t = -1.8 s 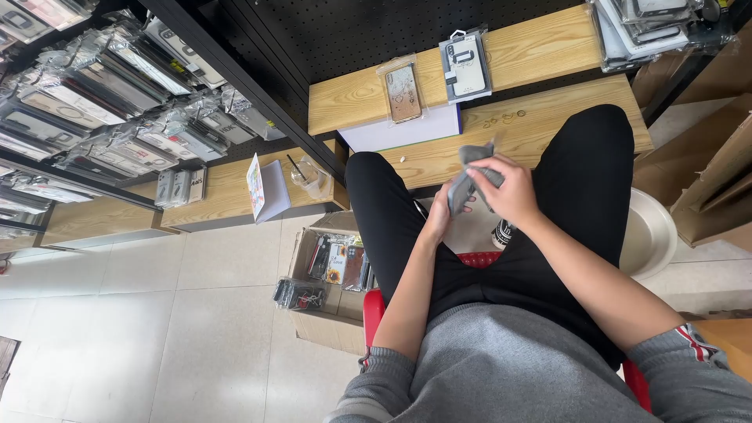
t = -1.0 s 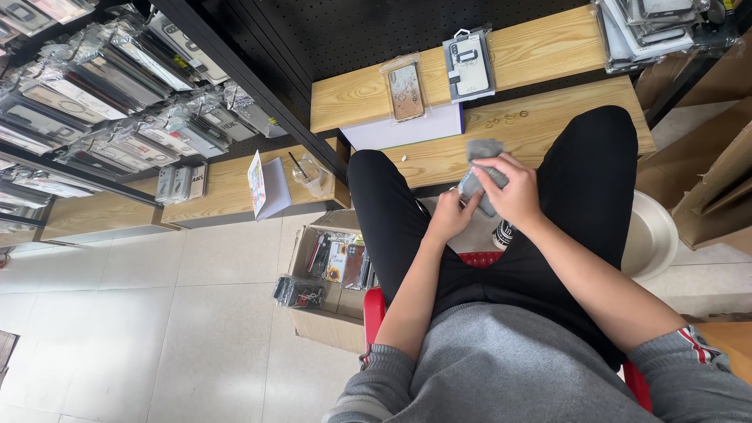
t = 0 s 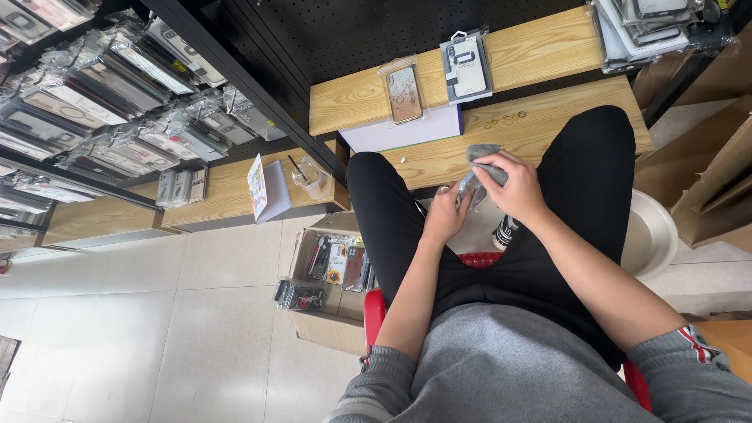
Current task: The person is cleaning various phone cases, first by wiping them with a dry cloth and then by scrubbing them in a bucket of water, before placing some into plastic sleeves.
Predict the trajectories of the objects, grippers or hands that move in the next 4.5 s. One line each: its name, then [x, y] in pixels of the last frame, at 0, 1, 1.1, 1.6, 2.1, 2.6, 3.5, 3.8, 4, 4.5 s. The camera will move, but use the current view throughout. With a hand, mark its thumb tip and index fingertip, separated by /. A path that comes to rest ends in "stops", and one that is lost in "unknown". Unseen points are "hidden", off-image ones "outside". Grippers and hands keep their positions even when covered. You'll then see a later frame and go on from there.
grey cleaning cloth: [485, 161] [472, 173] [469, 178] [471, 177] [479, 164] [458, 186] [482, 164] [474, 176] [478, 170] [486, 164]
blue-grey phone case in plastic sleeve: [468, 186] [441, 168] [437, 167] [442, 169] [473, 181] [451, 168] [458, 173] [443, 170] [449, 170] [457, 171]
left hand: [472, 193]/[467, 188] [423, 165]/[450, 163] [422, 162]/[452, 156] [419, 166]/[453, 162] [454, 170]/[480, 178] [427, 171]/[459, 173] [440, 165]/[460, 169] [423, 167]/[444, 165] [429, 167]/[449, 166] [434, 170]/[455, 168]
right hand: [477, 169]/[473, 163] [466, 190]/[462, 179] [462, 194]/[459, 182] [467, 182]/[463, 175] [475, 175]/[468, 169] [459, 198]/[449, 193] [476, 174]/[470, 168] [467, 188]/[463, 182] [470, 182]/[466, 175] [477, 170]/[476, 162]

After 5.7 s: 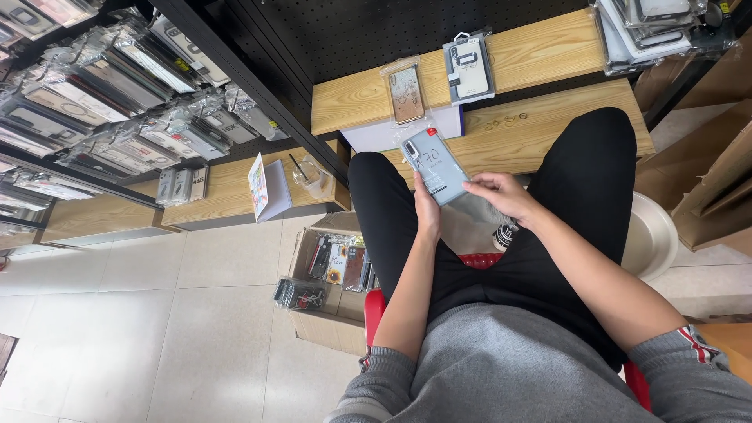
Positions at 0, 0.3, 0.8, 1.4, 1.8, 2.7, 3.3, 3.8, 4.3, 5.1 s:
grey cleaning cloth: [483, 201] [495, 195] [489, 193] [484, 191] [484, 193] [489, 189] [473, 161] [489, 153] [472, 167] [496, 148]
blue-grey phone case in plastic sleeve: [436, 166] [457, 146] [469, 94] [469, 66] [465, 71] stops
gold-trimmed clear phone case in plastic sleeve: [405, 93] [405, 93] [405, 93] [405, 93] [406, 92] [404, 144] [444, 168] [464, 178] [451, 172] [468, 181]
left hand: [415, 157]/[425, 164] [457, 175]/[456, 172] [457, 121]/[453, 118] [463, 97]/[441, 71] [405, 116]/[387, 126] [421, 158]/[410, 150] [451, 192]/[447, 176] [449, 167]/[473, 176] [442, 167]/[457, 167] [472, 174]/[472, 172]
right hand: [464, 188]/[463, 185] [478, 165]/[478, 167] [483, 170]/[485, 166] [480, 172]/[480, 174] [478, 174]/[476, 171] [478, 181]/[480, 170] [471, 177]/[475, 161] [478, 167]/[480, 159] [463, 184]/[463, 178] [484, 160]/[486, 155]

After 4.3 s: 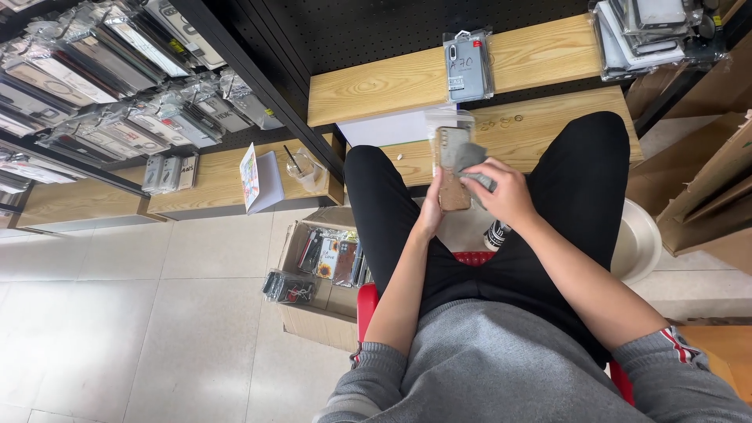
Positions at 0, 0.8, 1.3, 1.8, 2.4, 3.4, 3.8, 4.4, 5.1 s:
grey cleaning cloth: [472, 162] [497, 144] [490, 149] [478, 154] [461, 169] [494, 151] [470, 165] [495, 142] [509, 144]
gold-trimmed clear phone case in plastic sleeve: [452, 166] [470, 175] [468, 179] [467, 182] [455, 168] [465, 171] [441, 164] [461, 172] [472, 177]
left hand: [444, 161]/[457, 162] [475, 168]/[472, 168] [482, 163]/[480, 171] [455, 163]/[459, 173] [429, 164]/[441, 168] [463, 194]/[468, 177] [437, 185]/[439, 176] [453, 192]/[455, 177] [467, 197]/[462, 180]
right hand: [463, 179]/[463, 173] [485, 156]/[487, 151] [480, 161]/[479, 156] [471, 172]/[467, 166] [461, 189]/[454, 184] [486, 160]/[487, 154] [466, 181]/[464, 174] [485, 156]/[488, 152] [500, 148]/[504, 144]

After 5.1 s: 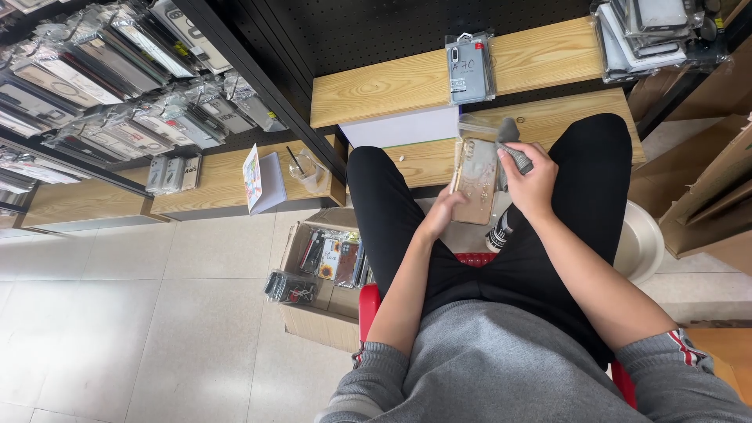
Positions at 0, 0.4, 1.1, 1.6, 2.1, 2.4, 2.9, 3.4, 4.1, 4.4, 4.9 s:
grey cleaning cloth: [510, 146] [500, 144] [471, 159] [467, 164] [472, 160] [451, 185] [462, 176] [497, 151] [502, 145] [474, 179] [503, 149]
gold-trimmed clear phone case in plastic sleeve: [474, 179] [477, 186] [472, 188] [460, 187] [462, 188] [450, 170] [428, 166] [462, 172] [468, 176] [432, 165] [467, 176]
left hand: [468, 199]/[463, 182] [474, 206]/[483, 188] [472, 215]/[474, 179] [454, 175]/[475, 190] [445, 170]/[469, 179] [428, 156]/[458, 168] [426, 171]/[417, 168] [455, 173]/[452, 164] [463, 175]/[460, 166] [428, 170]/[422, 164] [465, 175]/[462, 164]
right hand: [501, 150]/[505, 146] [493, 152]/[496, 149] [466, 179]/[463, 172] [467, 184]/[462, 177] [468, 179]/[464, 173] [453, 205]/[449, 200] [463, 189]/[460, 183] [486, 157]/[489, 154] [491, 154]/[494, 150] [469, 180]/[468, 174] [490, 155]/[493, 152]

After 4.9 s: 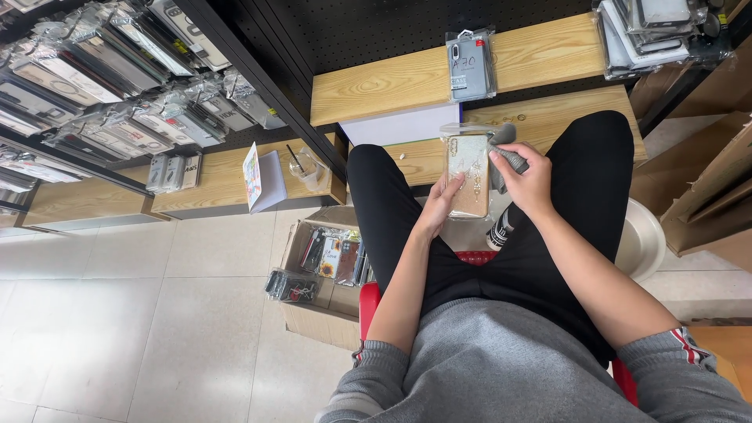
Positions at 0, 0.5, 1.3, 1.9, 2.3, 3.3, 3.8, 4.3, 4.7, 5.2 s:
grey cleaning cloth: [504, 147] [475, 177] [501, 188] [512, 178] [511, 172] [515, 91] [497, 57] outside outside outside
gold-trimmed clear phone case in plastic sleeve: [468, 174] [428, 164] [445, 158] [469, 78] [469, 63] [467, 65] [465, 45] [433, 34] [434, 37] [434, 53]
left hand: [466, 173]/[463, 161] [428, 166]/[421, 163] [448, 162]/[435, 153] [470, 91]/[444, 86] [459, 104]/[433, 74] [457, 86]/[443, 82] [478, 42]/[455, 72] [440, 45]/[431, 56] [442, 48]/[437, 58] [430, 72]/[431, 75]
right hand: [491, 153]/[494, 150] [471, 180]/[469, 173] [471, 168]/[471, 171] [488, 162]/[488, 162] [487, 161]/[487, 161] [491, 73]/[509, 81] [475, 63]/[482, 74] [539, 3]/[541, 1] [478, 58]/[487, 52] [478, 33]/[486, 22]

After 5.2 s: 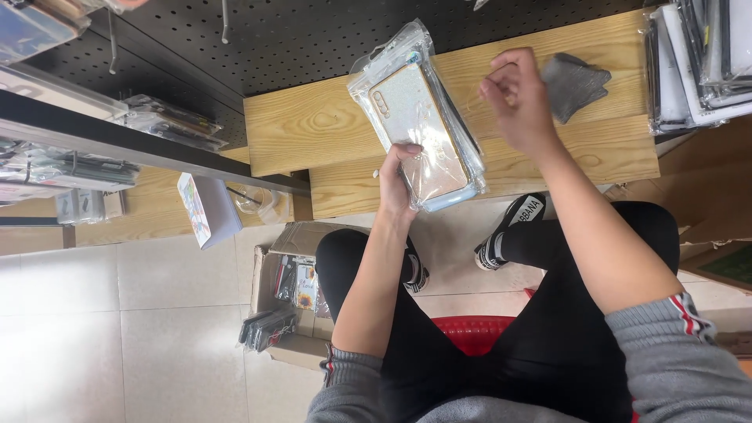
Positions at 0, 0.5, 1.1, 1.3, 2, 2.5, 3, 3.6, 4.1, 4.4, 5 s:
gold-trimmed clear phone case in plastic sleeve: [419, 132] [449, 143] [452, 160] [436, 149] [446, 155] [425, 139] [445, 137] [453, 155] [252, 261] [280, 336] [293, 328]
left hand: [413, 150]/[415, 152] [440, 164]/[440, 164] [434, 169]/[432, 167] [425, 161]/[421, 108] [450, 181]/[443, 140] [422, 148]/[404, 111] [435, 159]/[406, 113] [430, 168]/[417, 135] [269, 275]/[246, 255] [291, 351]/[274, 358] [290, 343]/[281, 325]
right hand: [482, 83]/[494, 67] [484, 101]/[486, 81] [536, 63]/[514, 54] [527, 68]/[503, 58] [438, 155]/[426, 132] [444, 136]/[433, 123] [455, 114]/[450, 102] [475, 125]/[446, 115] [387, 248]/[374, 222] [348, 331]/[337, 309] [346, 325]/[335, 309]

